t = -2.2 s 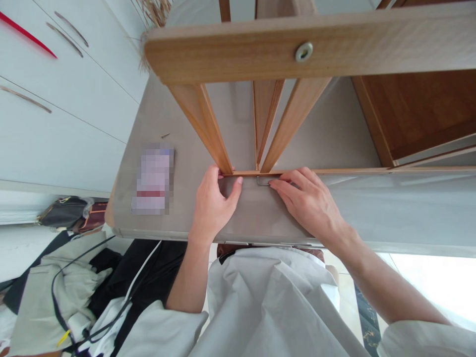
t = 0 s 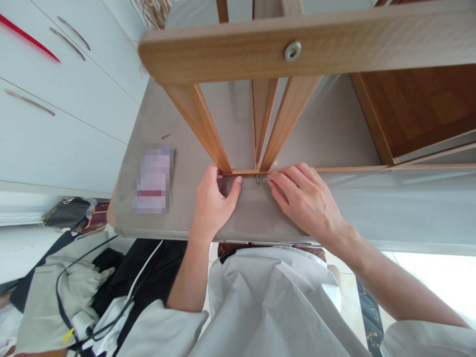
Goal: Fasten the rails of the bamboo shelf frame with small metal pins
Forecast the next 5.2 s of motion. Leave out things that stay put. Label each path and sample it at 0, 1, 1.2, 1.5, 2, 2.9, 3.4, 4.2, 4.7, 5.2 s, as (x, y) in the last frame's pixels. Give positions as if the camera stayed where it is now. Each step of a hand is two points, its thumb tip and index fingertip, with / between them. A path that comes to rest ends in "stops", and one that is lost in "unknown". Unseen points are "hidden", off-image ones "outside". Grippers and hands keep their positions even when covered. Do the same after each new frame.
right hand: (278, 183)/(271, 184) (288, 189)/(271, 191) (287, 187)/(270, 188) (286, 185)/(272, 187) (286, 184)/(271, 187) (290, 182)/(273, 185) (290, 184)/(272, 186) (283, 185)/(276, 188) stops

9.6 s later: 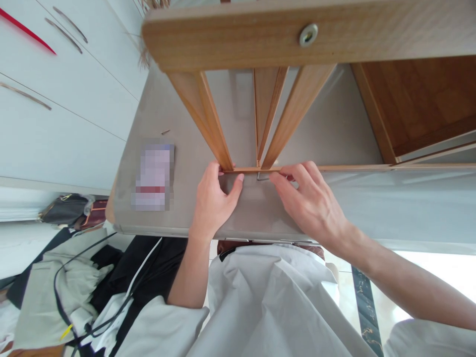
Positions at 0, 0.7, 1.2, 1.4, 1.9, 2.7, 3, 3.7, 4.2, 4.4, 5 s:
right hand: (291, 184)/(272, 183) (283, 183)/(276, 184) (281, 186)/(273, 187) (280, 186)/(275, 187) (279, 186)/(275, 184) (282, 183)/(276, 186) (288, 187)/(273, 188) (287, 186)/(269, 185) (278, 187)/(263, 188) (281, 184)/(262, 183) (281, 181)/(264, 178)

